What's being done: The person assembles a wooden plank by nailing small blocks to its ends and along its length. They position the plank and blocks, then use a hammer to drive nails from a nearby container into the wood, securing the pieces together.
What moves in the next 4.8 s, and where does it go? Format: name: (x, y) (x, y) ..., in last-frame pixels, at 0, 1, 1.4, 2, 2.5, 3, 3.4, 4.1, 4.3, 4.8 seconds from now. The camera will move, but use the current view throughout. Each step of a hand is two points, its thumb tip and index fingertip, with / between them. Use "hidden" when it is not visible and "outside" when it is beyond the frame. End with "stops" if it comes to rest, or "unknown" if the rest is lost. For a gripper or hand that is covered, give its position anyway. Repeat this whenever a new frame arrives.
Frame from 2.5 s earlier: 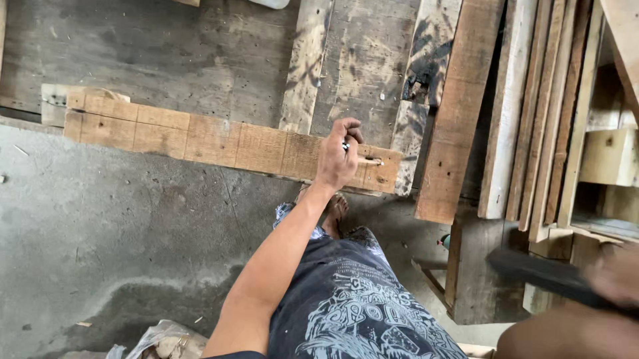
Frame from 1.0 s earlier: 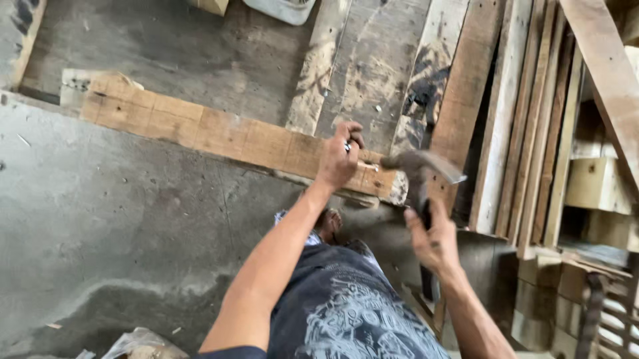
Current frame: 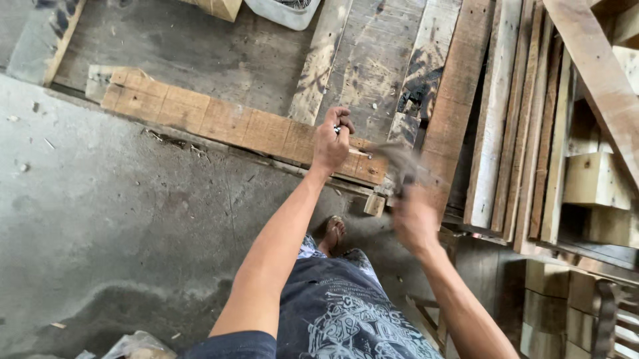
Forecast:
claw hammer: (407, 184) (407, 191) (427, 184) (296, 81) (231, 63) stops
long wooden plank: (243, 128) (226, 117) (226, 117) (226, 117) (226, 117) (224, 111) (222, 116) (232, 121) (224, 116) (223, 113)
handful of nails: (336, 130) (347, 124) (249, 148) (141, 174) (90, 103) hidden hidden (134, 103) (125, 97) (117, 93)
left hand: (344, 125)/(347, 111) (357, 124)/(358, 112) (232, 217)/(234, 211) (147, 167)/(154, 178) (98, 91)/(103, 89) (140, 83)/(160, 96) (147, 90)/(162, 99) (146, 100)/(156, 98) (137, 93)/(146, 85) (130, 87)/(140, 79)
right hand: (417, 187)/(416, 195) (406, 200)/(415, 203) (423, 190)/(426, 196) (308, 89)/(315, 99) (193, 146)/(201, 87) (190, 136)/(185, 83) (165, 141)/(175, 86) (215, 153)/(238, 149) (242, 175)/(261, 163) (242, 145)/(256, 138)

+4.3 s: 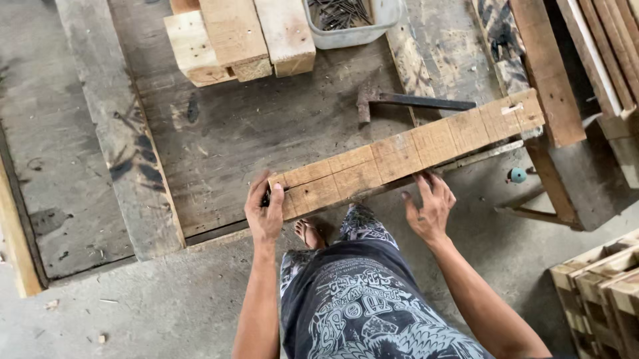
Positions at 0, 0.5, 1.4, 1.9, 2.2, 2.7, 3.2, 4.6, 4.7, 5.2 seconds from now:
claw hammer: (411, 101) (411, 101) (411, 101) (411, 101) (411, 101) (396, 72) (337, 87) (331, 88) stops
long wooden plank: (409, 151) (415, 149) (417, 152) (414, 152) (413, 150) (414, 150) (412, 151) (406, 161) (406, 160) (399, 162)
handful of nails: (266, 197) (264, 198) (265, 200) (266, 197) (264, 195) (264, 198) (258, 201) (269, 207) (275, 205) (280, 202)
left hand: (278, 186)/(271, 174) (276, 184)/(269, 171) (278, 187)/(271, 171) (279, 187)/(274, 174) (277, 186)/(276, 176) (275, 189)/(274, 176) (269, 189)/(268, 178) (298, 221)/(272, 173) (297, 224)/(273, 173) (299, 219)/(279, 173)
right hand: (406, 195)/(421, 174) (378, 170)/(385, 156) (375, 129)/(402, 85) (375, 107)/(406, 79) (400, 65)/(400, 55) (419, 83)/(409, 71) (358, 85)/(354, 65) (340, 209)/(308, 160) (340, 208)/(310, 161) (345, 206)/(314, 158)

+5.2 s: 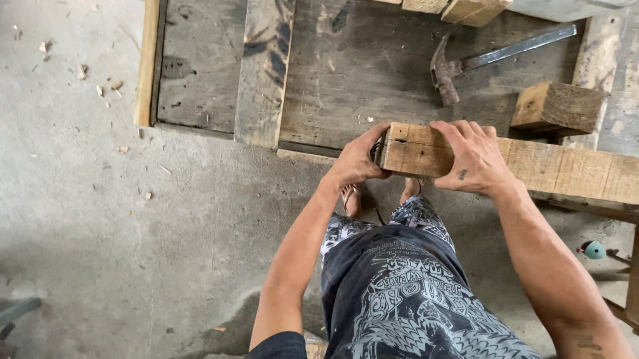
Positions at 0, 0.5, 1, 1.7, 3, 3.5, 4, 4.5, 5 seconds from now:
handful of nails: (376, 151) (379, 151) (381, 150) (367, 166) (369, 173) (369, 172) (369, 165) (373, 174) (382, 170)
left hand: (387, 176)/(390, 122) (390, 176)/(392, 122) (394, 175)/(394, 120) (397, 165)/(379, 145) (396, 164)/(382, 155) (395, 164)/(382, 156) (392, 163)/(380, 158) (390, 167)/(381, 157) (396, 158)/(387, 157)
right hand: (439, 185)/(436, 123) (442, 182)/(438, 122) (444, 181)/(440, 121) (445, 182)/(439, 120) (443, 183)/(435, 126) (441, 192)/(438, 121) (426, 166)/(439, 125) (428, 157)/(442, 124) (434, 157)/(450, 123)

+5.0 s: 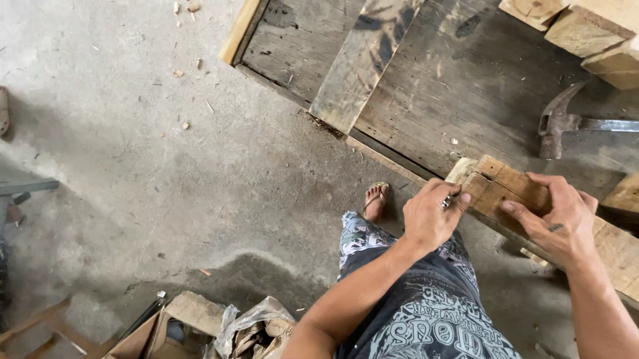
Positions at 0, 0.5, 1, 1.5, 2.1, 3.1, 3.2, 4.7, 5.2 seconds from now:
claw hammer: (609, 125) (609, 125) (609, 125) (609, 125) (609, 125) (609, 125) (609, 125) (531, 262) (538, 274)
long wooden plank: (604, 249) (623, 265) (607, 258) (615, 263) (612, 262) (627, 270) stops
handful of nails: (447, 200) (400, 210) (419, 205) (410, 263) (384, 274) (454, 201) (456, 201) hidden hidden
left hand: (470, 196)/(458, 189) (401, 190)/(406, 185) (426, 200)/(432, 190) (424, 281)/(426, 273) (393, 284)/(401, 279) (465, 193)/(472, 188) (466, 194)/(476, 188) (472, 200)/(480, 197) (475, 201)/(485, 196)
right hand: (503, 207)/(535, 179) (500, 210)/(530, 180) (491, 206)/(521, 177) (490, 205)/(518, 176) (489, 203)/(515, 175) (507, 191)/(525, 164) (550, 162)/(561, 139) (512, 281)/(541, 268) (514, 286)/(540, 277)

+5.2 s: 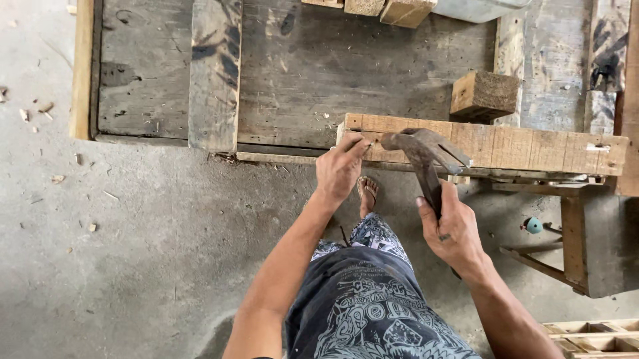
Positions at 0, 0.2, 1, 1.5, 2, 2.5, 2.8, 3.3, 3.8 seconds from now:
claw hammer: (427, 179) (420, 178) (449, 180) (426, 176) (414, 179) (420, 175) (582, 228) (567, 194) (483, 162)
left hand: (364, 150)/(367, 143) (363, 149)/(367, 138) (358, 123)/(350, 107) stops
right hand: (419, 198)/(432, 181) (414, 198)/(430, 192) (440, 200)/(451, 195) (422, 200)/(435, 192) (410, 196)/(422, 191) (408, 186)/(423, 181) (620, 225)/(593, 204) (542, 211)/(523, 203) (464, 186)/(469, 180)

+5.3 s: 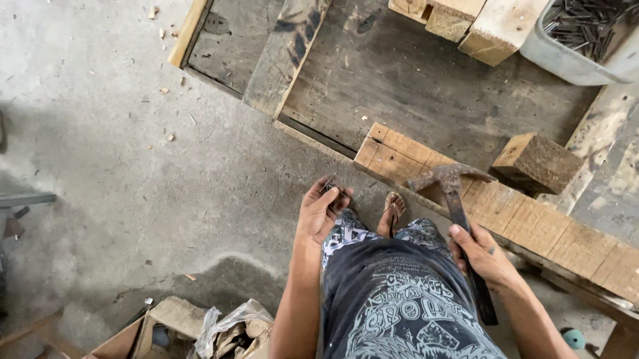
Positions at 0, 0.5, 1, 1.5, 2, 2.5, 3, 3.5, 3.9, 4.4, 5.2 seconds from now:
claw hammer: (460, 224) (458, 230) (454, 233) (450, 235) (446, 234) (446, 235) (448, 235) (479, 208) (475, 192) (454, 190) (458, 228)
handful of nails: (330, 191) (342, 176) (358, 142) (362, 138) (355, 131) (350, 132) (374, 145) (383, 146) hidden hidden (326, 145)
single nail: hidden hidden hidden hidden hidden (358, 149) (385, 141) (391, 145) (393, 148) stops
left hand: (334, 190)/(333, 180) (342, 160)/(349, 160) (351, 127)/(370, 126) (361, 127)/(366, 123) (365, 135)/(368, 125) (359, 135)/(358, 129) (391, 136)/(389, 132) (391, 141)/(391, 135) (390, 146)/(393, 138) (386, 148)/(394, 139) (321, 127)/(335, 132)
right hand: (453, 229)/(454, 238) (449, 233)/(449, 244) (446, 238)/(444, 246) (440, 240)/(435, 242) (435, 239)/(429, 236) (437, 240)/(432, 243) (439, 242)/(434, 239) (460, 227)/(474, 229) (454, 207)/(475, 204) (442, 205)/(461, 200) (443, 235)/(460, 242)

